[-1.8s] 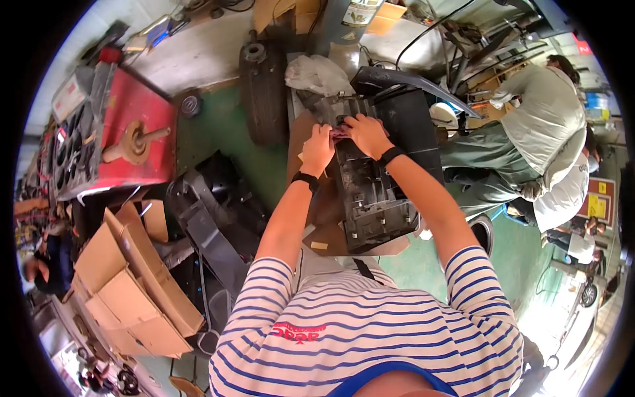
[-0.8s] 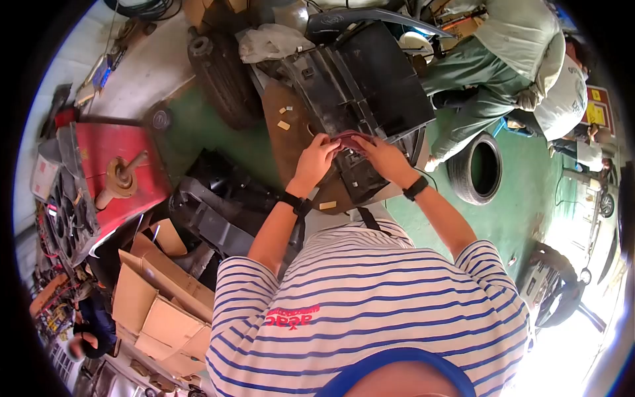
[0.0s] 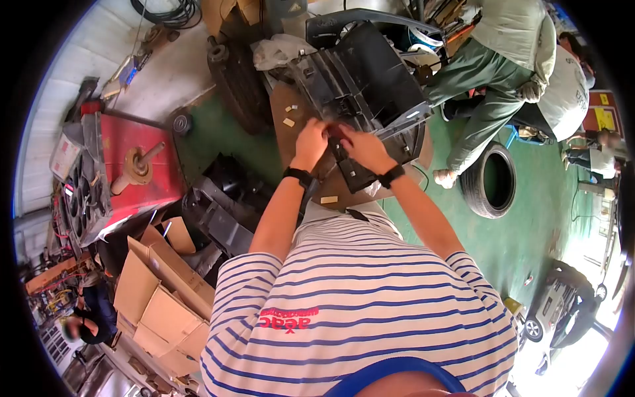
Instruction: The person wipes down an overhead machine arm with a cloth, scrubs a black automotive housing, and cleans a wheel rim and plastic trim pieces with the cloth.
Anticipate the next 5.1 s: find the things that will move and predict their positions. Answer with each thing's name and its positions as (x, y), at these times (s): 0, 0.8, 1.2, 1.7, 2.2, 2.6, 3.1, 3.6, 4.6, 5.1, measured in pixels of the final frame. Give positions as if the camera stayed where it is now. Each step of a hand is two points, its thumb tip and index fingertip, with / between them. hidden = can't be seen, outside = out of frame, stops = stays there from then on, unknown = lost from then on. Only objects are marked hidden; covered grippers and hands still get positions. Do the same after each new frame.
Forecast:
dark red cloth: (336, 131) (325, 112) (326, 141) (365, 159) (375, 174) (374, 178) (360, 41) (372, 72) (367, 154) (394, 158)
left hand: (325, 132)/(330, 123) (319, 125)/(319, 116) (320, 151)/(320, 135) (345, 174)/(352, 161) (376, 188)/(370, 178) (377, 191)/(371, 180) (358, 54)/(360, 46) (363, 93)/(362, 86) (356, 172)/(358, 168) (385, 184)/(375, 180)
right hand: (342, 144)/(340, 128) (331, 115)/(321, 107) (329, 136)/(336, 133) (384, 164)/(374, 144) (386, 177)/(378, 169) (384, 178)/(384, 171) (382, 58)/(367, 44) (383, 95)/(373, 87) (374, 168)/(368, 162) (388, 177)/(387, 173)

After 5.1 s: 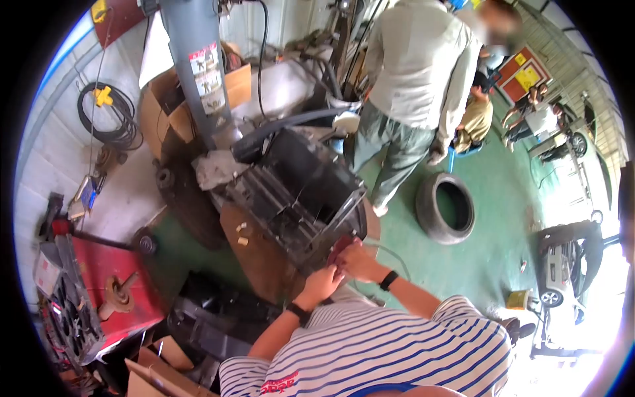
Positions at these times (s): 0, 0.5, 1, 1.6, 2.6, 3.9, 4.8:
dark red cloth: (342, 249) (331, 267) (335, 261) (344, 256) (355, 241) (352, 174) (332, 159)
black plastic automotive housing: (296, 198) (296, 198) (296, 198) (296, 198) (303, 201) (313, 192) (305, 194)
left hand: (342, 275)/(332, 274) (325, 286)/(318, 283) (335, 277)/(328, 275) (347, 276)/(341, 272) (351, 264)/(354, 259) (359, 199)/(358, 188) (335, 181)/(337, 175)
right hand: (343, 267)/(340, 264) (327, 279)/(323, 275) (344, 264)/(339, 258) (353, 270)/(344, 264) (364, 244)/(355, 245) (369, 192)/(361, 180) (338, 181)/(324, 165)

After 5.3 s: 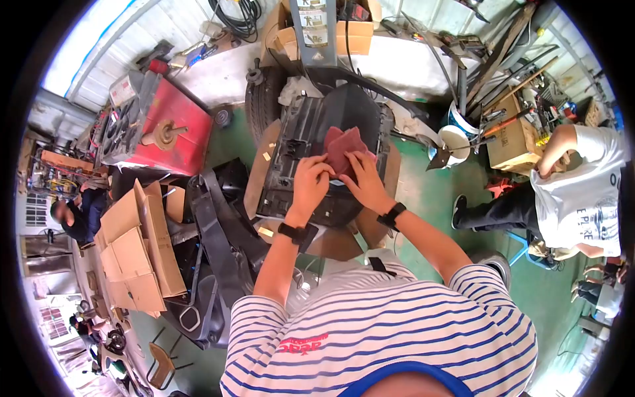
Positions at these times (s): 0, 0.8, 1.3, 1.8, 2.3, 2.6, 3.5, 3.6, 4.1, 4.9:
dark red cloth: (344, 148) (338, 134) (335, 188) (350, 300) (369, 375) outside outside outside outside (326, 350)
left hand: (324, 171)/(330, 171) (315, 149)/(324, 138) (316, 213)/(322, 199) (354, 312)/(346, 306) (371, 382)/(365, 382) outside outside outside outside (313, 361)/(314, 353)
right hand: (342, 178)/(347, 153) (350, 141)/(347, 132) (347, 194)/(344, 183) (355, 288)/(351, 287) (363, 375)/(358, 372) outside outside outside (345, 396)/(337, 389) (346, 348)/(342, 340)

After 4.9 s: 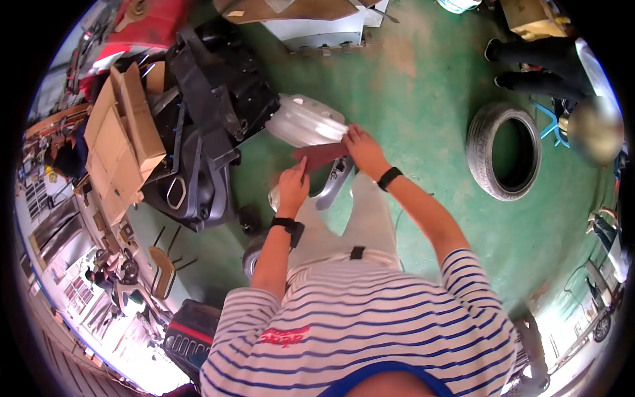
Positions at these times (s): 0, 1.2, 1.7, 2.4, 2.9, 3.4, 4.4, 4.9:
dark red cloth: (321, 155) (305, 128) (344, 121) (317, 93) (324, 82) (317, 116) (321, 123) (377, 164)
silver wheel rim: (308, 121) (304, 124) (337, 118) (318, 100) (323, 89) (328, 83) (336, 75) (336, 75)
curved black plastic trim piece: (332, 186) (332, 186) (332, 186) (332, 186) (332, 186) (332, 186) (354, 164) (391, 158)
left hand: (303, 176)/(303, 160) (301, 135)/(304, 135) (334, 120)/(327, 124) (305, 89)/(301, 89) (314, 79)/(314, 68) (306, 114)/(313, 106) (311, 130)/(315, 125) (366, 207)/(373, 197)
right hand: (351, 152)/(344, 138) (317, 121)/(320, 118) (352, 134)/(356, 131) (320, 106)/(325, 105) (332, 101)/(340, 88) (328, 143)/(330, 134) (354, 162)/(358, 164) (372, 197)/(378, 193)

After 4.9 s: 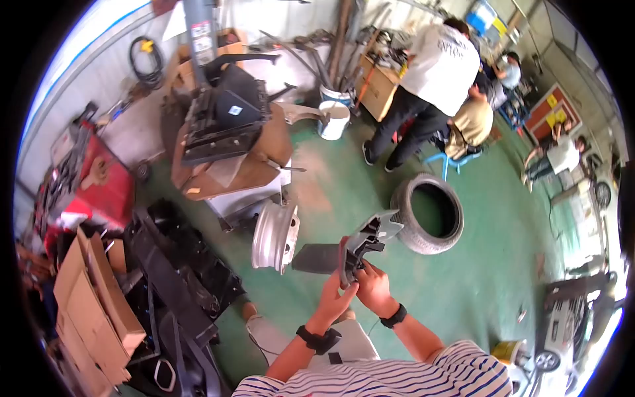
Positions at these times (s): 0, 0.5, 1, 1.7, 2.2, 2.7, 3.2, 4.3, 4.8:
dark red cloth: (343, 253) (142, 262) (111, 265) (99, 292) (95, 304) (144, 363) (157, 371) (185, 201) (208, 183)
curved black plastic trim piece: (349, 253) (181, 268) (154, 279) (130, 291) (125, 301) (136, 266) (149, 270) (151, 259) (151, 259)
left hand: (352, 284)/(353, 275) (158, 273)/(156, 259) (113, 285)/(110, 275) (99, 300)/(99, 298) (104, 308)/(96, 308) (141, 364)/(144, 368) (154, 372)/(157, 373) (167, 195)/(179, 186) (181, 171)/(190, 164)
right hand: (353, 280)/(355, 273) (196, 302)/(186, 289) (143, 295)/(142, 270) (107, 283)/(99, 274) (105, 283)/(95, 283) (141, 298)/(136, 305) (163, 326)/(161, 328) (215, 222)/(201, 195) (245, 204)/(239, 196)

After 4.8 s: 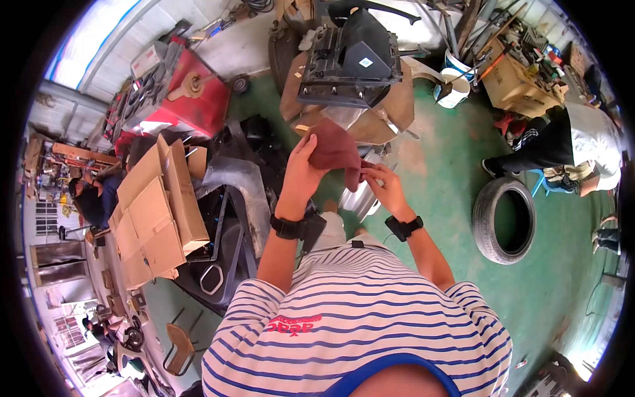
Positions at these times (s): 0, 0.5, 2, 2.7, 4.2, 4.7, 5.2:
dark red cloth: (335, 150) (336, 104) (357, 28) (360, 40) (359, 35) (356, 20) (354, 25)
black plastic automotive housing: (352, 58) (352, 58) (347, 54) (350, 54) (348, 53) (347, 42) (342, 44)
left hand: (312, 136)/(322, 128) (291, 89)/(298, 86) unknown
right hand: (365, 177)/(361, 167) (397, 93)/(388, 79) (359, 27)/(365, 22) (358, 51)/(358, 45) (361, 49)/(368, 40) (358, 20)/(366, 15) (358, 26)/(368, 22)

